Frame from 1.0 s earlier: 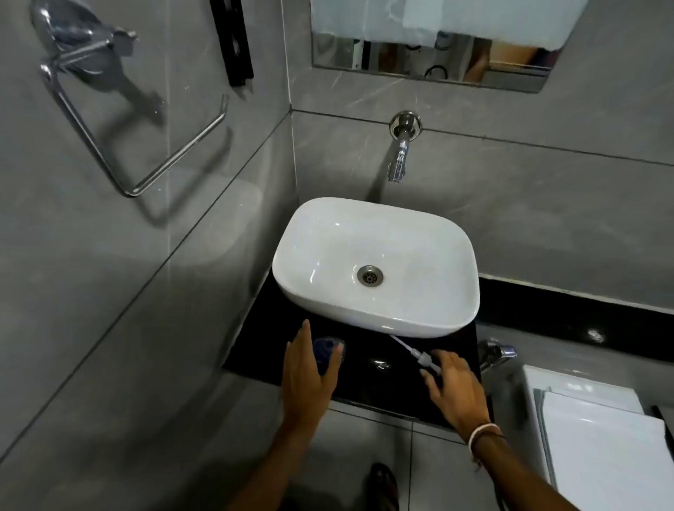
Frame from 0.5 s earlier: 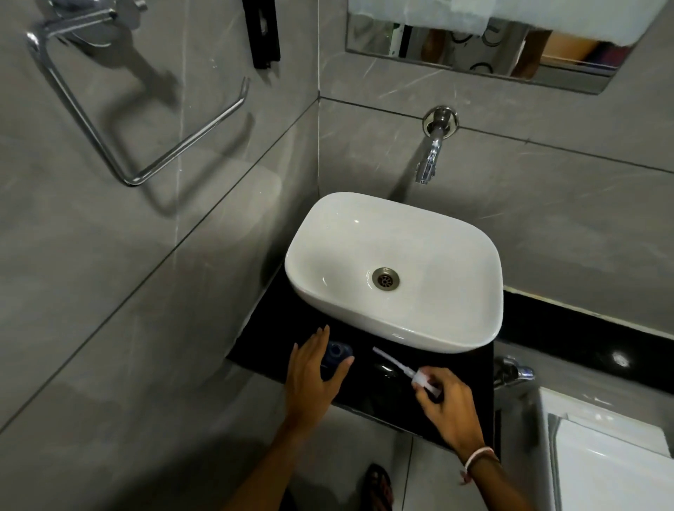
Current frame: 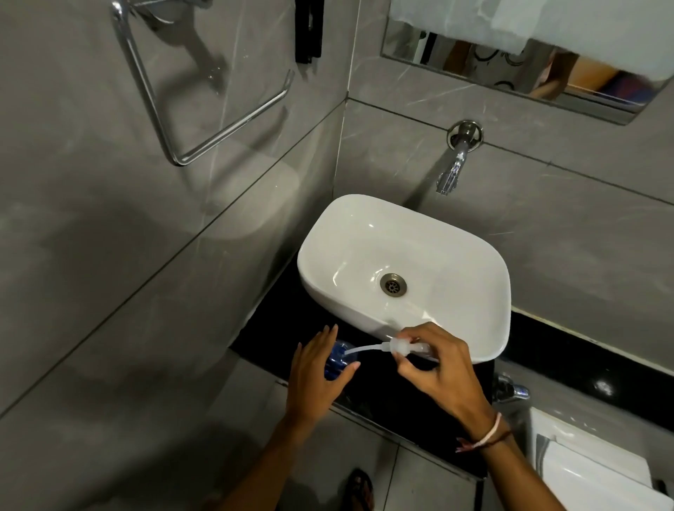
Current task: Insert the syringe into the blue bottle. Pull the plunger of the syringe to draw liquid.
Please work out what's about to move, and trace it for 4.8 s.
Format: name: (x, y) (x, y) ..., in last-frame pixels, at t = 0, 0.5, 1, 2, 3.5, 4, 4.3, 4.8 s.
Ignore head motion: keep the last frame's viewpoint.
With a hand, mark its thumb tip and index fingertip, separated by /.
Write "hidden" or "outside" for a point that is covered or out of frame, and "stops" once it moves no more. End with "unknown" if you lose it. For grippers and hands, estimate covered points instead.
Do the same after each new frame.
white pump syringe with tube: (399, 347) (344, 347) stops
left hand: (358, 363)/(335, 327) (355, 363)/(331, 327) (356, 364)/(333, 328) (351, 370)/(331, 332) (349, 373)/(333, 333) (346, 371)/(332, 335) (349, 370)/(335, 336) (354, 369)/(336, 332)
right hand: (396, 355)/(397, 345) (361, 351)/(344, 343) (349, 345)/(351, 337) (338, 359)/(346, 345) (341, 351)/(340, 337) (340, 345)/(341, 336) (339, 361)/(346, 322) (341, 355)/(349, 326)

